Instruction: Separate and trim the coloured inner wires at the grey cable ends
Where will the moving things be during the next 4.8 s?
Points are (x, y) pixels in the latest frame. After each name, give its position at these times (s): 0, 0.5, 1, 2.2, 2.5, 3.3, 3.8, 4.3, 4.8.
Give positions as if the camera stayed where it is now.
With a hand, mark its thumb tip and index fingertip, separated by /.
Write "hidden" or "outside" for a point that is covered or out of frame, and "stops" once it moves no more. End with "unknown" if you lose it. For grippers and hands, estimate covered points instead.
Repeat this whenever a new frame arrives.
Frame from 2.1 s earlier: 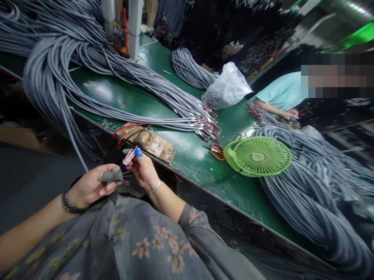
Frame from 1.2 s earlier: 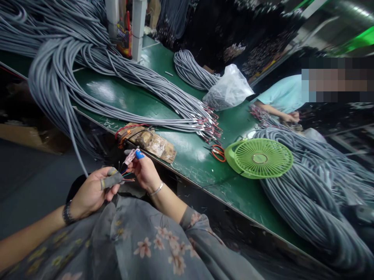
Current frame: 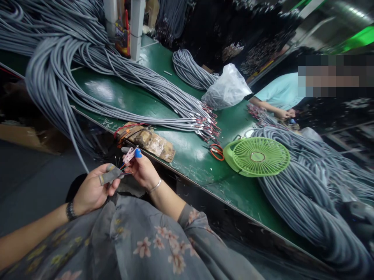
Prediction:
left hand: (125, 173)/(114, 177) (124, 175)/(114, 180) (123, 174)/(114, 175) (118, 177)/(116, 177) (116, 178)/(116, 177) (124, 185)/(120, 186) (125, 177)/(119, 181) stops
right hand: (130, 144)/(125, 155) (135, 142)/(127, 155) (131, 143)/(126, 154) (131, 143)/(128, 151) (134, 143)/(127, 152) (113, 176)/(121, 175) (119, 171)/(124, 172) (119, 168)/(123, 174) (111, 170)/(121, 171)

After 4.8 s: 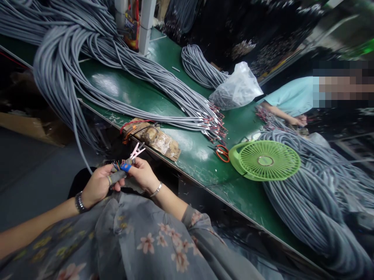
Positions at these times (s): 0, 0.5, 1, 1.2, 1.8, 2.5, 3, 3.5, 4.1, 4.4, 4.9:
grey cable with coloured inner wires: (81, 151) (80, 150) (80, 149) (80, 148) (86, 144) stops
left hand: (129, 173)/(122, 177) (125, 170)/(118, 170) (121, 167)/(114, 170) (121, 168)/(113, 171) (130, 169)/(122, 172) (129, 171)/(123, 174) (130, 172)/(122, 174) (132, 169)/(124, 171) (130, 170)/(122, 173) (133, 167)/(124, 171) (133, 167)/(122, 172)
right hand: (116, 166)/(125, 166) (120, 162)/(127, 165) (118, 168)/(126, 168) (132, 159)/(133, 165) (142, 141)/(132, 152) (141, 136)/(133, 148) (140, 139)/(133, 150) (137, 138)/(131, 146) (138, 141)/(131, 149) (139, 140)/(130, 150) (140, 138)/(130, 146)

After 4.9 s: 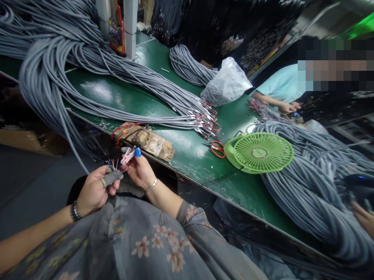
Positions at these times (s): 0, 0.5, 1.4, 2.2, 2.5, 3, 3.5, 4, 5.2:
grey cable with coloured inner wires: (75, 152) (76, 152) (72, 152) (74, 156) (73, 157) (72, 159) (72, 157) (73, 156) (73, 153)
left hand: (125, 173)/(115, 179) (120, 179)/(114, 181) (118, 177)/(111, 180) (121, 174)/(113, 178) (120, 178)/(111, 182) (126, 185)/(119, 191) (119, 176)/(114, 180) (122, 173)/(116, 175) (115, 172)/(112, 174)
right hand: (132, 142)/(123, 151) (131, 145)/(124, 155) (133, 143)/(123, 154) (128, 147)/(123, 152) (124, 153)/(121, 168) (111, 174)/(121, 174) (124, 156)/(123, 166) (126, 148)/(128, 157) (132, 147)/(125, 156)

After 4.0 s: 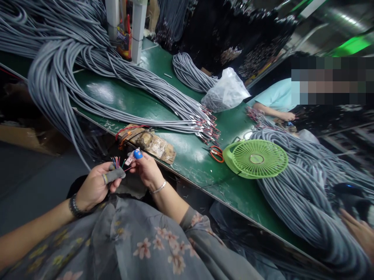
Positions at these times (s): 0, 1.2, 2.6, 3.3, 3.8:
small bunch of grey cables: hidden hidden (152, 120) (160, 120) (160, 109)
left hand: (126, 173)/(120, 175) (119, 172)/(116, 174) (118, 130)/(114, 125) (159, 123)/(156, 122) (161, 118)/(156, 112)
right hand: (131, 149)/(131, 158) (137, 148)/(128, 157) (175, 149)/(172, 154) (168, 155)/(171, 160) (170, 157)/(172, 161)

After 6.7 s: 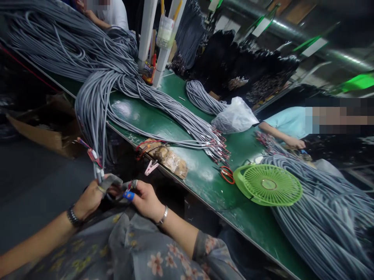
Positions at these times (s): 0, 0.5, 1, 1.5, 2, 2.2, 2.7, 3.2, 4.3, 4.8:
small bunch of grey cables: (100, 173) (115, 175) (122, 175) (123, 177) (123, 176) (120, 173) (121, 176) (121, 176) (117, 172) (117, 171)
left hand: (120, 177)/(120, 186) (131, 186)/(125, 195) (142, 188)/(131, 196) (140, 190)/(135, 193) (141, 187)/(134, 192) (139, 181)/(133, 184) (138, 187)/(132, 193) (138, 186)/(132, 193) (136, 182)/(131, 187) (138, 179)/(129, 184)
right hand: (118, 198)/(124, 195) (131, 185)/(137, 183) (136, 179)/(140, 181) (135, 181)/(143, 182) (138, 181)/(143, 183) (136, 183)/(140, 185) (133, 179)/(139, 180) (133, 180)/(138, 180) (136, 181)/(140, 185) (133, 194)/(137, 191)

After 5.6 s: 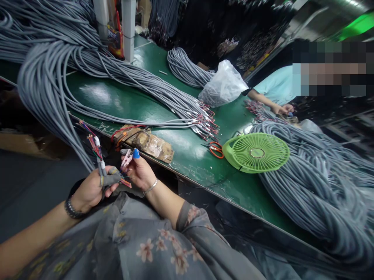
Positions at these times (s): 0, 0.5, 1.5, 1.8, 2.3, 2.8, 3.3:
small bunch of grey cables: (98, 166) (93, 170) (89, 172) (92, 169) (95, 168) (88, 172) (92, 168)
left hand: (125, 177)/(115, 183) (122, 182)/(113, 190) (121, 182)/(110, 191) (122, 178)/(112, 186) (123, 178)/(114, 185) (118, 180)/(109, 188) (119, 177)/(111, 185)
right hand: (130, 143)/(124, 154) (133, 145)/(124, 157) (131, 145)/(124, 158) (130, 146)/(121, 155) (130, 144)/(123, 154) (127, 151)/(125, 159) (129, 149)/(125, 156)

